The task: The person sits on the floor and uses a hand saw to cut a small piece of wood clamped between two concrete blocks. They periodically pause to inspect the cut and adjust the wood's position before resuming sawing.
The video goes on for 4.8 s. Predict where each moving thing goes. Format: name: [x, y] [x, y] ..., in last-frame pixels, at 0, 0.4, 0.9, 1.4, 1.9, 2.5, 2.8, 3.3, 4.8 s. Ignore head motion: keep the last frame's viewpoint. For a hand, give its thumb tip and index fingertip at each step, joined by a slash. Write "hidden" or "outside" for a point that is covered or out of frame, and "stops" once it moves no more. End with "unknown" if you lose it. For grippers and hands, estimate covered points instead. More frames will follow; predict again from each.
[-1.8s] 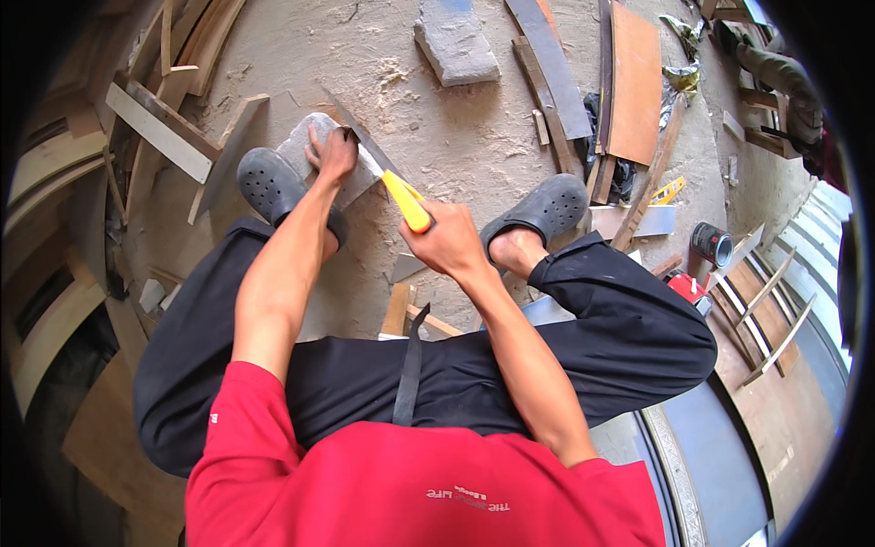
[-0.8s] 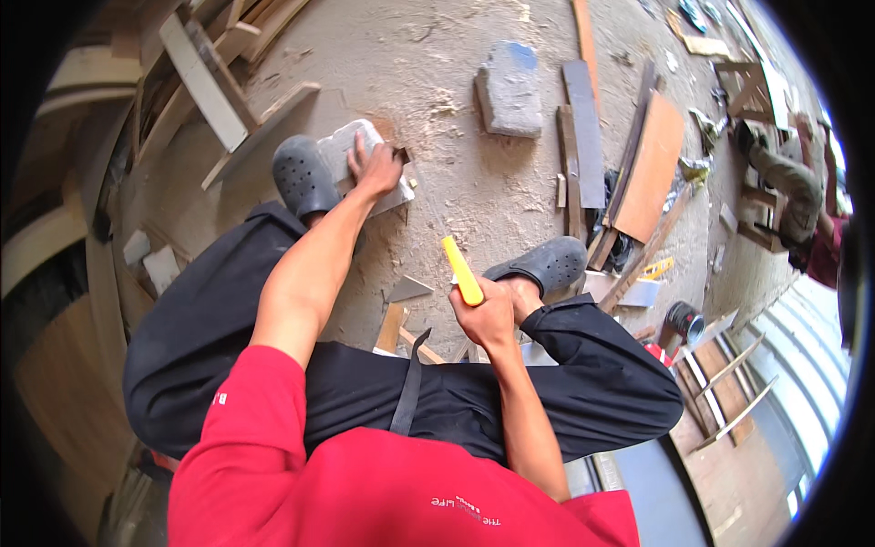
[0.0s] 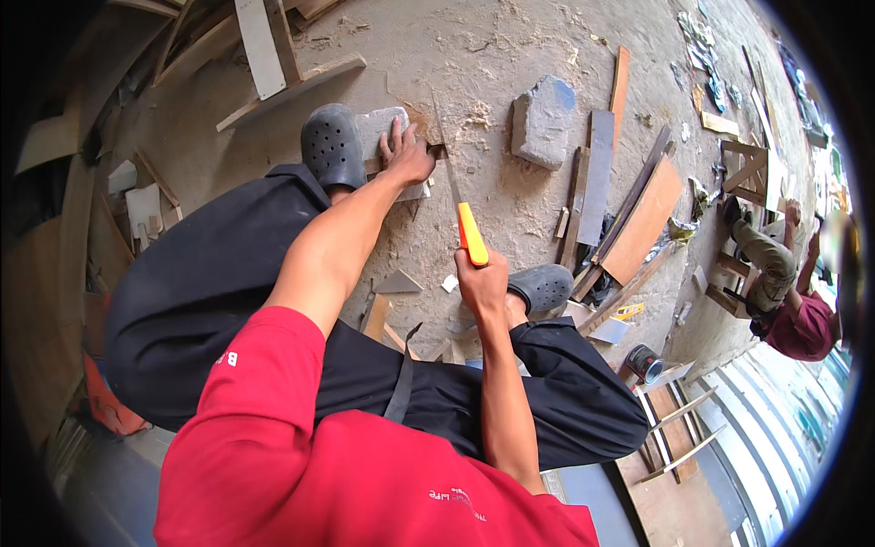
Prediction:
hand saw with yellow handle: [462, 205] [464, 246] [458, 226] [457, 235] [454, 237] [453, 215] [455, 204] [461, 237] [462, 216]
small dark wood piece: [433, 152] [425, 152] [411, 146] [418, 146] [423, 147] [422, 144] [421, 147] [417, 143] [409, 143]
left hand: [427, 157]/[420, 145] [420, 156]/[415, 142] [416, 153]/[406, 134] [416, 157]/[419, 139] [427, 159]/[421, 142] [418, 155]/[417, 140] [422, 157]/[414, 144] [419, 152]/[414, 140] [419, 143]/[407, 138]
right hand: [461, 261]/[465, 265] [460, 284]/[466, 282] [458, 278]/[465, 275] [454, 281]/[459, 282] [445, 284]/[451, 288] [445, 267]/[452, 269] [449, 256]/[455, 259] [453, 287]/[459, 284] [457, 265]/[464, 256]

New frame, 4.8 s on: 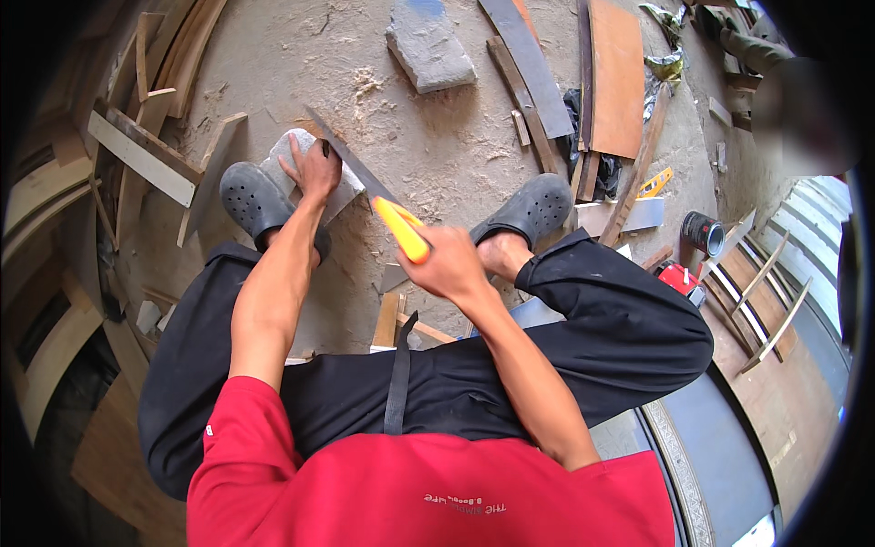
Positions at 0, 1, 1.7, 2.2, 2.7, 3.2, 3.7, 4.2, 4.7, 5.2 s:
hand saw with yellow handle: [379, 200] [374, 192] [398, 215] [377, 195] [375, 189] [405, 230] [403, 217] [407, 223] [366, 191] [368, 194]
small dark wood piece: [327, 149] [329, 149] [330, 152] [334, 150] [335, 150] [329, 152] [344, 145] [347, 146] [346, 149] [336, 154]
left hand: [332, 143]/[324, 144] [336, 145]/[328, 147] [336, 149]/[328, 151] [340, 150]/[328, 152] [339, 149]/[329, 149] [338, 148]/[322, 147] [351, 157]/[327, 142] [350, 157]/[334, 142] [347, 159]/[332, 144] [340, 163]/[328, 147]
right hand: [400, 251]/[405, 236] [403, 246]/[408, 239] [410, 248]/[418, 242] [402, 246]/[409, 239] [398, 236]/[408, 231] [424, 276]/[432, 265] [429, 270]/[439, 270] [422, 268]/[437, 264] [394, 244]/[402, 236] [391, 243]/[398, 229]

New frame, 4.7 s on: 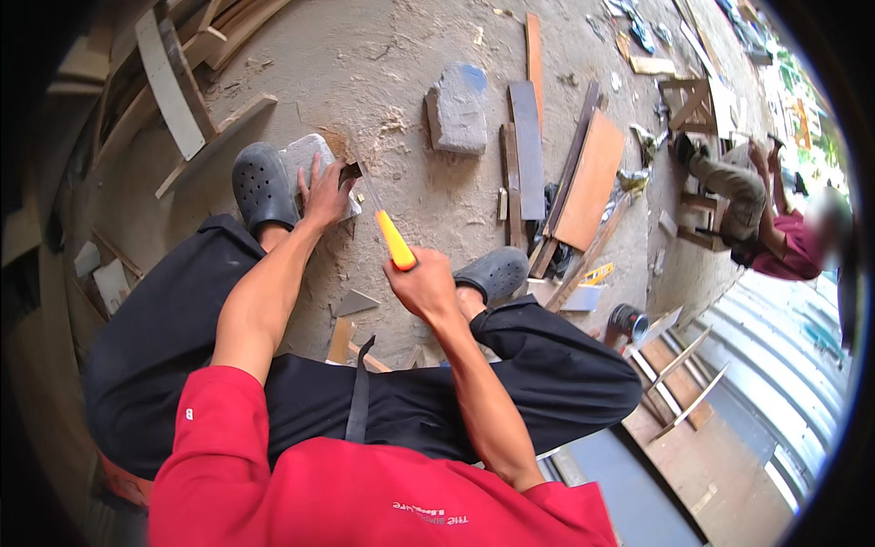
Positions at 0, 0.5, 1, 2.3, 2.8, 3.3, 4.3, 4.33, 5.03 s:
hand saw with yellow handle: [381, 215] [382, 218] [399, 259] [401, 246] [394, 244] [396, 240] [418, 265] [420, 267] [431, 282]
right hand: [392, 267]/[397, 263] [390, 266]/[396, 256] [402, 309]/[409, 304] [407, 294]/[412, 290] [400, 289]/[406, 284] [407, 288]/[410, 280] [429, 304]/[433, 298] [430, 306]/[433, 299] [443, 325]/[444, 317]

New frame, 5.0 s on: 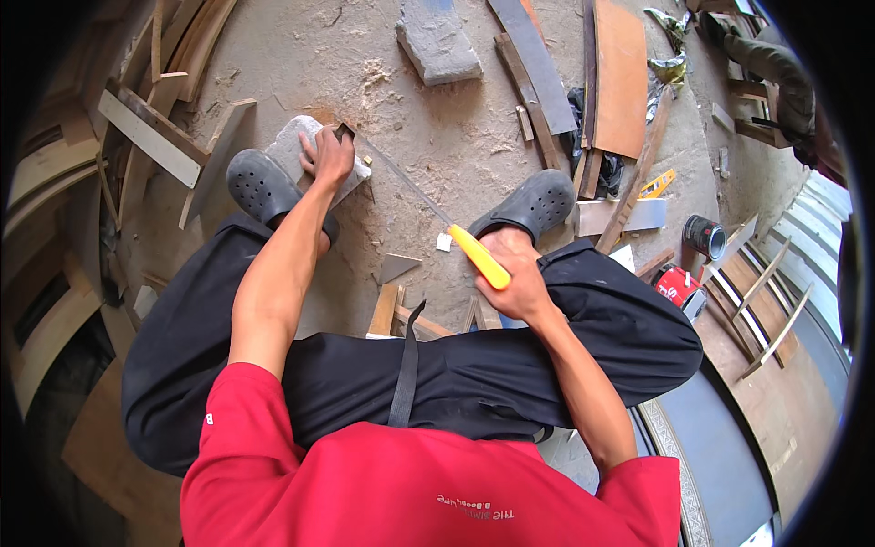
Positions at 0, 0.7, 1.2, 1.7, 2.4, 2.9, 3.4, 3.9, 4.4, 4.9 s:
hand saw with yellow handle: [453, 228] [489, 214] [455, 209] [390, 194] [387, 211] [381, 188] [391, 200] [414, 219] [391, 186] [398, 211]
left hand: [349, 133]/[330, 129] [341, 138]/[339, 115] [333, 144]/[338, 123] [360, 134]/[349, 126] [352, 135]/[345, 132] [350, 138]/[346, 133] [348, 136]/[336, 133] [348, 136]/[337, 137] [350, 133]/[337, 132] [356, 141]/[346, 136]
right hand: [475, 275]/[476, 265] [503, 277]/[510, 265] [478, 269]/[486, 262] [404, 243]/[412, 241] [399, 261]/[408, 258] [395, 235]/[401, 233] [404, 248]/[410, 238] [424, 261]/[427, 250] [411, 238]/[415, 229] [414, 264]/[424, 262]

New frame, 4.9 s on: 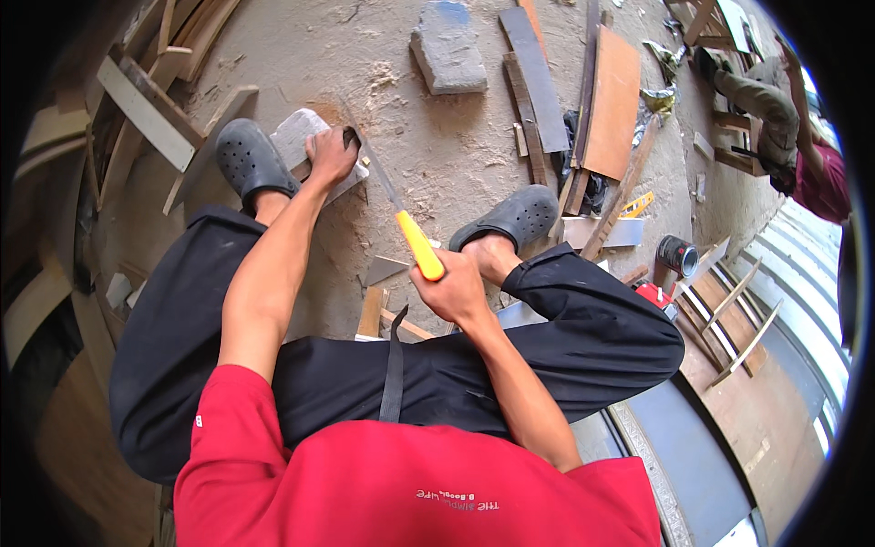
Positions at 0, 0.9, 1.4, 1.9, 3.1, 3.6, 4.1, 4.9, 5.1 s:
hand saw with yellow handle: [402, 213] [470, 220] [462, 206] [460, 209] [406, 226] [400, 224] [387, 199] [410, 207] [427, 197]
small dark wood piece: [350, 137] [354, 136] [345, 140] [321, 109] [352, 131] [344, 135] [339, 137] [346, 135] [354, 133]
left hand: [355, 141]/[345, 135] [370, 126]/[360, 127] [360, 112]/[355, 110] [359, 112]/[357, 111] [358, 129]/[336, 122] [350, 132]/[341, 131] [349, 134]/[339, 134] [353, 136]/[341, 132] [359, 130]/[351, 132]
right hand: [414, 267]/[422, 265] [477, 272]/[477, 267] [468, 258]/[468, 262] [460, 259]/[467, 267] [415, 279]/[423, 278] [410, 277]/[419, 277] [398, 251]/[411, 251] [422, 263]/[429, 261] [440, 257]/[448, 261]

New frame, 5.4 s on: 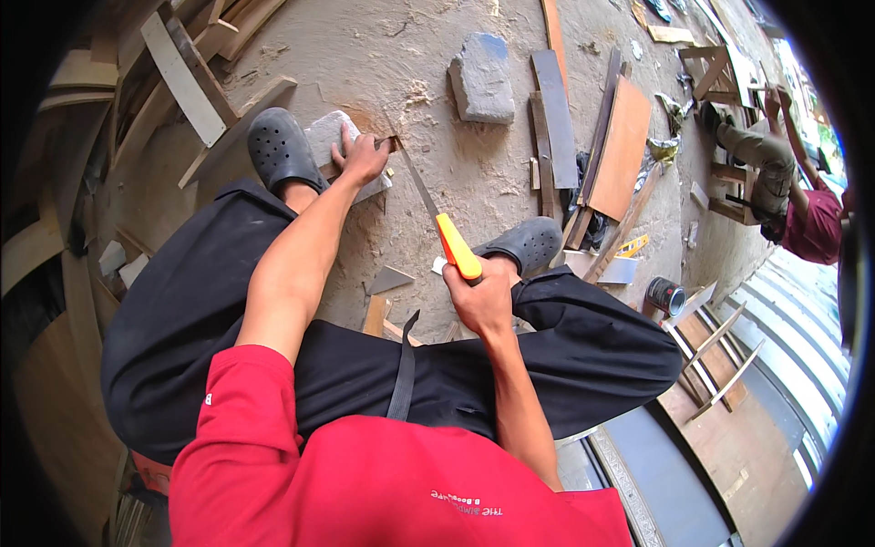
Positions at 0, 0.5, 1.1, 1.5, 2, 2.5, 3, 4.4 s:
hand saw with yellow handle: [440, 217] [445, 233] [427, 208] [435, 202] [429, 220] [420, 192] [424, 210] [423, 203]
right hand: [449, 266]/[454, 273] [454, 281]/[458, 284] [439, 254]/[446, 262] [444, 255]/[452, 263] [430, 263]/[448, 224] [437, 244]/[443, 198] [440, 266]/[448, 214] [440, 251]/[445, 204]

